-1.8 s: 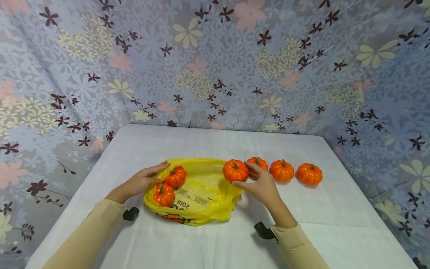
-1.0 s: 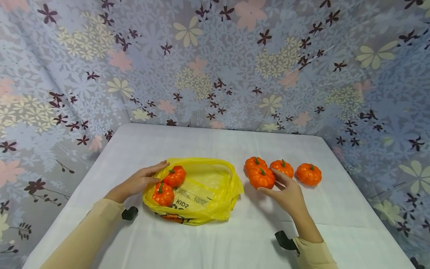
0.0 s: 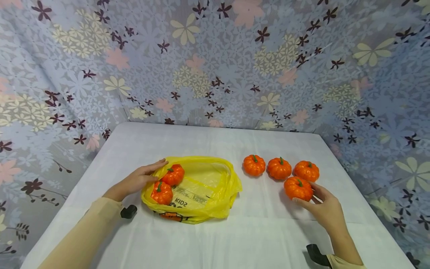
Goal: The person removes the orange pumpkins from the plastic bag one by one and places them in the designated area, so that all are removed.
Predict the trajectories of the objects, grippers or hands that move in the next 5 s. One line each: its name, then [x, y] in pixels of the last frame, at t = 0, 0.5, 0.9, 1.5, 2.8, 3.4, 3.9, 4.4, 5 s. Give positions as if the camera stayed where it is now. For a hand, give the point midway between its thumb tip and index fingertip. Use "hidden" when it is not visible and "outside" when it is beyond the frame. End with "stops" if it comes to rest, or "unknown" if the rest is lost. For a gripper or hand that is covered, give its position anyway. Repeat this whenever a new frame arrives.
small orange pumpkin: [298, 189] [311, 197] [309, 199] stops
right hand: [306, 189] [318, 196] [318, 198] [319, 191] [271, 173] [241, 173] [223, 178] [208, 180] [191, 184]

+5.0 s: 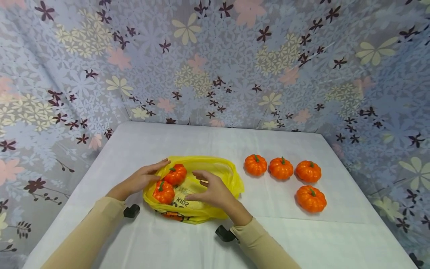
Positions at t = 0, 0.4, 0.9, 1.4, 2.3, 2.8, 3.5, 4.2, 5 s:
small orange pumpkin: [164, 193] [164, 193] [164, 193] [164, 193] [166, 195] [168, 192] [173, 188] [202, 178] [236, 178]
right hand: [194, 184] [183, 187] [172, 193] [170, 194] [173, 197] [176, 193] [182, 187] [211, 179] [246, 179]

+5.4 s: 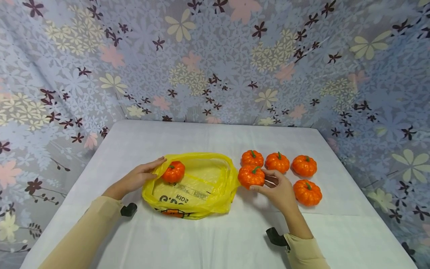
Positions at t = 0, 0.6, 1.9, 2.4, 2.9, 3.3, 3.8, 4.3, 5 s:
small orange pumpkin: [251, 177] [270, 184] [279, 188] stops
right hand: [261, 179] [279, 184] [288, 189] [289, 183] [291, 172] [277, 167] [250, 165] [223, 167] [198, 172]

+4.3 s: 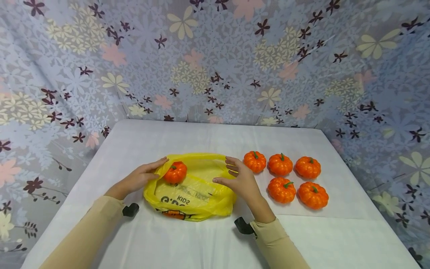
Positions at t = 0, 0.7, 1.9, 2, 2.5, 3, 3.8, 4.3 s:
small orange pumpkin: [175, 173] [175, 173] [176, 173] [176, 173] [178, 177] [195, 176] [229, 169] [256, 174]
right hand: [225, 168] [199, 173] [182, 173] [182, 173] [186, 177] [203, 175] [237, 169] [263, 174]

